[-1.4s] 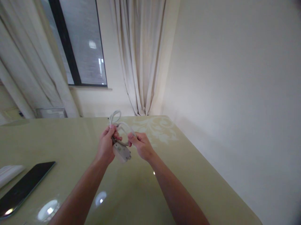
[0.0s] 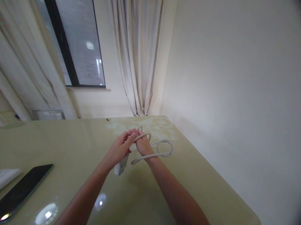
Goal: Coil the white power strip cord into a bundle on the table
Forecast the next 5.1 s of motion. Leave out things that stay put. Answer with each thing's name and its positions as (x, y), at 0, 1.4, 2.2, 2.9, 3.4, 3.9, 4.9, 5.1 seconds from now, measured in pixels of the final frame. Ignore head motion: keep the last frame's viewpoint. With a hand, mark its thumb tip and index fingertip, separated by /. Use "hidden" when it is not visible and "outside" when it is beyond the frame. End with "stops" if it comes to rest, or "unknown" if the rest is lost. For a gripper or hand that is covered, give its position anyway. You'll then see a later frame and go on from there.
white power strip with cord: (121, 164) (121, 167) (116, 160) (114, 169) (118, 170) (128, 184) (134, 184) (135, 188)
left hand: (136, 134)/(135, 138) (131, 142)/(132, 138) (133, 141)/(133, 139) (135, 150)/(132, 155) (112, 125)/(114, 129) (112, 122)/(119, 120) (143, 147)/(144, 146) (147, 151)/(148, 153)

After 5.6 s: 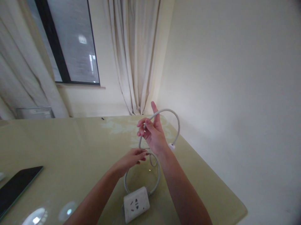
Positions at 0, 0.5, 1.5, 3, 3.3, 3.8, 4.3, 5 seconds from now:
white power strip with cord: (136, 204) (135, 213) (98, 207) (117, 188) (116, 189) (116, 188) (115, 198) (120, 200)
left hand: (148, 152)/(149, 154) (151, 150)/(149, 162) (131, 132)/(130, 141) (130, 133)/(125, 140) (134, 134)/(128, 142) (126, 130)/(120, 139) (122, 129)/(118, 136) (122, 128)/(119, 135)
right hand: (146, 119)/(149, 105) (146, 118)/(144, 110) (144, 122)/(145, 123) (147, 118)/(147, 128) (152, 116)/(155, 129) (164, 113)/(163, 122) (145, 118)/(145, 124) (143, 119)/(144, 124)

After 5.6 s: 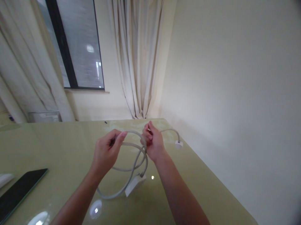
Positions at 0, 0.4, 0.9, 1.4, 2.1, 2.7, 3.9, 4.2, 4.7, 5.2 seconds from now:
white power strip with cord: (135, 184) (132, 161) (117, 165) (131, 167) (123, 163) (136, 188) (134, 184) (133, 183) (143, 159) (147, 161)
left hand: (124, 133)/(121, 142) (101, 124)/(101, 132) (110, 128)/(109, 136) (101, 124)/(101, 132) (105, 126)/(106, 133) (109, 126)/(110, 134) (119, 130)/(117, 130) (119, 130)/(118, 130) (110, 129)/(108, 130) (119, 139)/(115, 132)
right hand: (149, 120)/(148, 129) (160, 120)/(161, 123) (170, 116)/(166, 123) (150, 121)/(152, 123) (170, 114)/(167, 121) (127, 141)/(131, 136) (138, 137)/(132, 123) (129, 134)/(129, 132) (194, 117)/(192, 114) (213, 120)/(207, 115)

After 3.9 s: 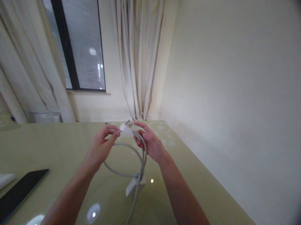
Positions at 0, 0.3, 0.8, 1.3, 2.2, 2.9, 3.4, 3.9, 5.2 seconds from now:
white power strip with cord: (135, 185) (135, 184) (144, 160) (148, 162) (148, 171) (142, 149) (139, 149) (136, 150) (135, 151)
left hand: (121, 132)/(119, 132) (121, 132)/(119, 131) (112, 131)/(110, 131) (120, 140)/(117, 133) (111, 136)/(106, 138) (120, 130)/(120, 128) (107, 140)/(109, 141) (103, 161)/(103, 157) (96, 159)/(98, 159)
right hand: (140, 138)/(134, 125) (131, 135)/(131, 133) (194, 119)/(192, 117) (213, 123)/(207, 118) unknown

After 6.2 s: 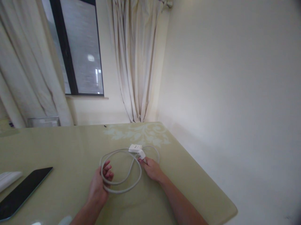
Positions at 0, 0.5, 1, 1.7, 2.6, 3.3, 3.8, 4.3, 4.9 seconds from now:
white power strip with cord: (135, 149) (135, 149) (131, 150) (127, 150) (134, 150) (137, 151) (139, 149) (135, 159) (137, 144)
left hand: (106, 166)/(108, 162) (101, 166)/(102, 161) (98, 168)/(96, 165) (96, 160)/(101, 162) (107, 163)/(109, 168) (104, 161)/(113, 160) (122, 150)/(122, 154) (126, 131)/(121, 138) (102, 104)/(104, 112)
right hand: (140, 159)/(138, 160) (134, 161)/(133, 169) unknown

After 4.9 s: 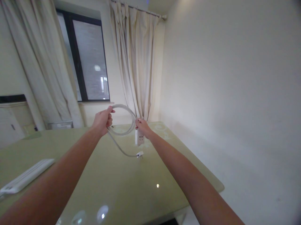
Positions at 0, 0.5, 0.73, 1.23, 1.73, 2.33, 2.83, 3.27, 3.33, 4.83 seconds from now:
white power strip with cord: (139, 137) (134, 142) (145, 145) (136, 134) (139, 126) (137, 129) (152, 136) stops
left hand: (112, 106)/(113, 112) (129, 104)/(128, 111) (128, 113)/(125, 116) (123, 131)/(126, 133) (133, 126)/(140, 123) (139, 126)/(141, 127) (157, 137)/(156, 137) (153, 139)/(151, 142) (150, 141)/(148, 145) (141, 160)/(138, 164)
right hand: (135, 120)/(133, 123) (132, 106)/(134, 112) (133, 99)/(139, 106) (150, 97)/(151, 104) (150, 110)/(148, 114) (155, 124)/(153, 131) (167, 134)/(169, 133) (172, 133)/(172, 134) (169, 133)/(168, 133) (155, 140)/(158, 141)

